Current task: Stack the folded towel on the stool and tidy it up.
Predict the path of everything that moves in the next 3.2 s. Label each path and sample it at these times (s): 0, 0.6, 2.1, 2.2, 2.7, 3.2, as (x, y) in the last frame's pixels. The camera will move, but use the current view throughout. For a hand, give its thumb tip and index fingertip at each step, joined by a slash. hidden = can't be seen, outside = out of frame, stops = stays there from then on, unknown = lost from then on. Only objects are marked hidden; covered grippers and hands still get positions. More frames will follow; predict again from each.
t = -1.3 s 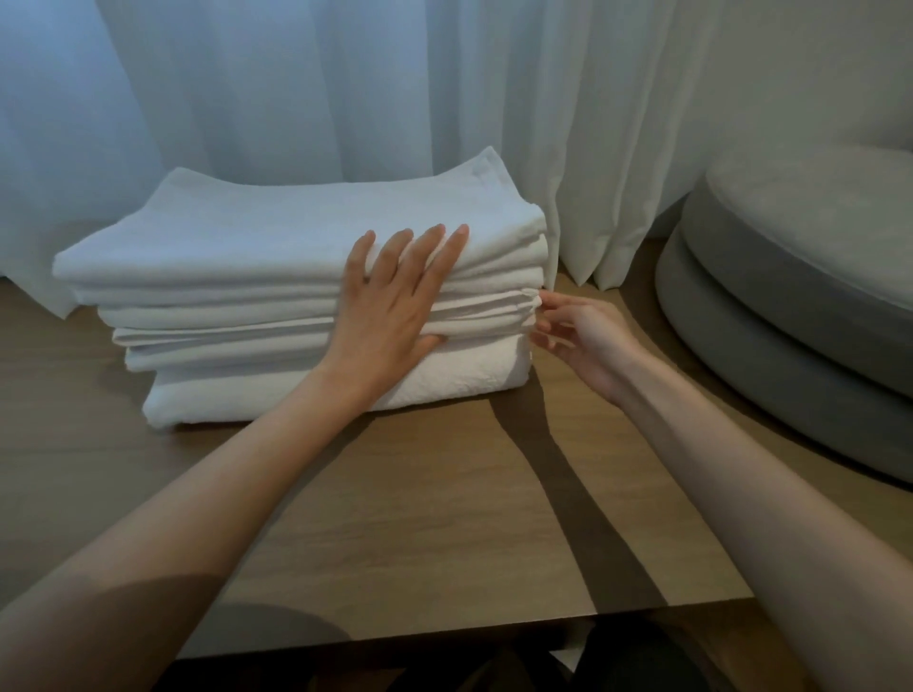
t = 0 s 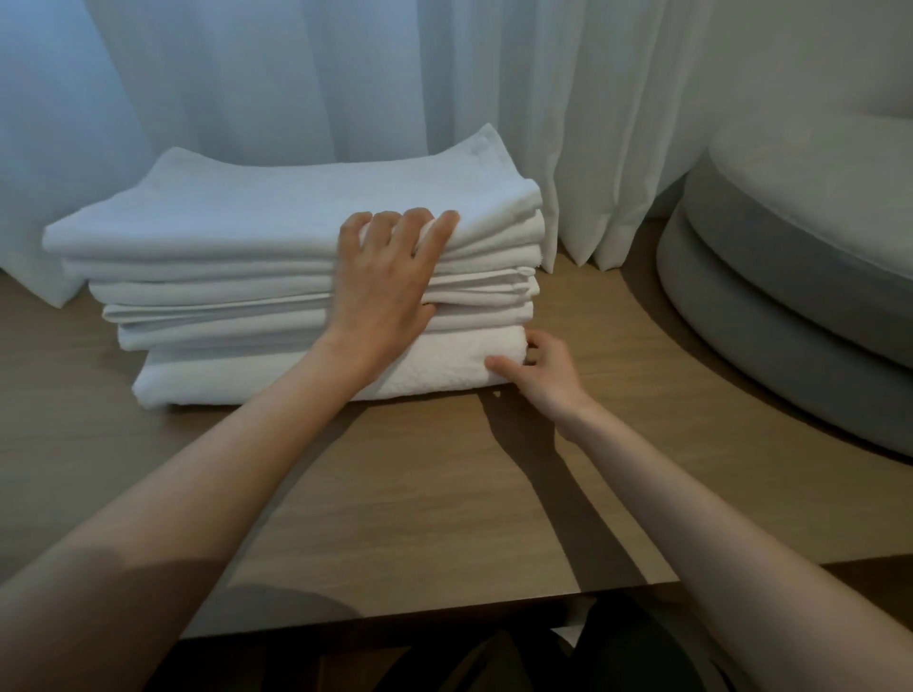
left hand: (418, 292)/(439, 214) (328, 319)/(337, 220) (259, 198)/(255, 216) (331, 209)/(330, 222) (452, 324)/(478, 222) (471, 319)/(476, 228)
right hand: (485, 354)/(499, 336) (500, 329)/(522, 281) (454, 194)/(462, 223) (462, 219)/(465, 213) (506, 347)/(519, 307) (517, 350)/(527, 302)

